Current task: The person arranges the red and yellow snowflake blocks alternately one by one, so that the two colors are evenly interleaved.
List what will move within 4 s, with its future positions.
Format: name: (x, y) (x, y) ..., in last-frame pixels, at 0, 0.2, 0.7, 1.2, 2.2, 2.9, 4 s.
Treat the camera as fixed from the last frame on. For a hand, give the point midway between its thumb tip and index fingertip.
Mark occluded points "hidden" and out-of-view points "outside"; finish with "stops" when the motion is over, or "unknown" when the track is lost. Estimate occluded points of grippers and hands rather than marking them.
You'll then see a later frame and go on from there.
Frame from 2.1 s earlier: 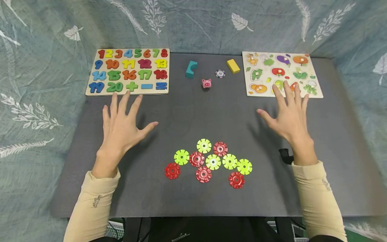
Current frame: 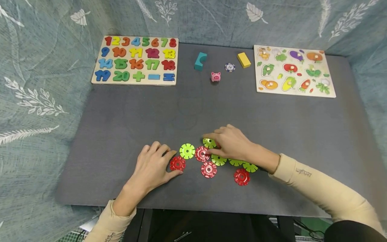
red snowflake block: (178, 164) (178, 164) (178, 164) (177, 162) (174, 163) (175, 164) (169, 155)
left hand: (172, 160) (172, 160) (172, 160) (172, 160) (170, 159) (170, 162) (163, 154)
right hand: (196, 145) (188, 146) (180, 150) stops

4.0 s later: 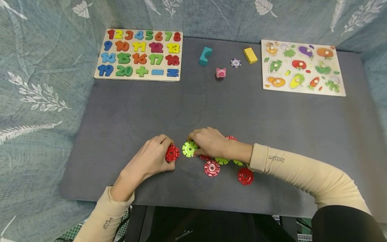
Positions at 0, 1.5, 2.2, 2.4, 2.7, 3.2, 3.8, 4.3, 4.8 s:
red snowflake block: (172, 153) (176, 105) stops
yellow-green snowflake block: (190, 149) (190, 149) (189, 151) (189, 150) (189, 151) (187, 154) (187, 155) (190, 141) (192, 125)
left hand: (166, 152) (170, 107) stops
right hand: (183, 148) (184, 149) (185, 150) (184, 150) (183, 150) (181, 153) (180, 154) (184, 140) (185, 125)

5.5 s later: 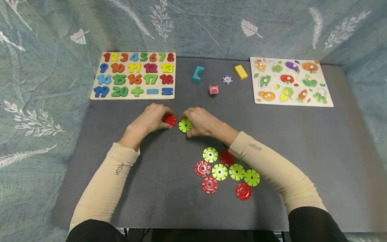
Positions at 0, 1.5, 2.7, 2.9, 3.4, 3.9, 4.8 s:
left hand: (165, 121) (166, 121) (167, 122) (171, 121) (178, 120) stops
right hand: (178, 125) (176, 119) (176, 118) (175, 119) (183, 118) (185, 118) (207, 141)

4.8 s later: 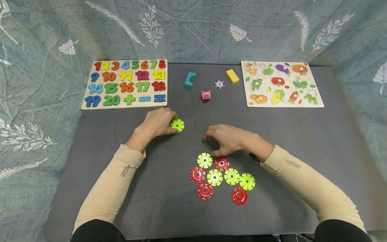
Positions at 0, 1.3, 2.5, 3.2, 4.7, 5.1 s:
red snowflake block: (221, 163) (220, 165) (202, 134) (191, 125) stops
left hand: (171, 126) (171, 125) (170, 126) (170, 126) (182, 124) (185, 124)
right hand: (200, 146) (212, 163) (193, 134) (182, 125) (186, 122) (192, 121)

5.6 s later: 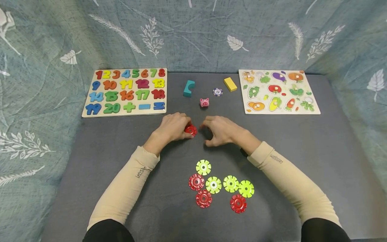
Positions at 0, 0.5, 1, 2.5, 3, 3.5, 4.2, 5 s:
yellow-green snowflake block: (203, 167) (203, 167) (204, 169) (205, 136) (203, 130) stops
left hand: (184, 130) (184, 130) (185, 130) (184, 131) (185, 131) (185, 131) (188, 130) (198, 129)
right hand: (195, 135) (195, 163) (195, 170) (195, 137) (194, 131) (194, 129) (194, 129) (207, 138)

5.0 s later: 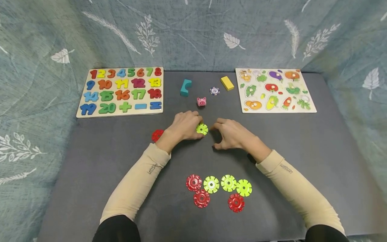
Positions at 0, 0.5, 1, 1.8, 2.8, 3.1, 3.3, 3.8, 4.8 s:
red snowflake block: (193, 183) (193, 183) (193, 183) (188, 187) (207, 154) (216, 139) (217, 134) (215, 129) (215, 128)
right hand: (204, 137) (202, 154) (191, 174) (183, 184) (200, 153) (207, 139) (208, 134) (206, 129) (206, 128)

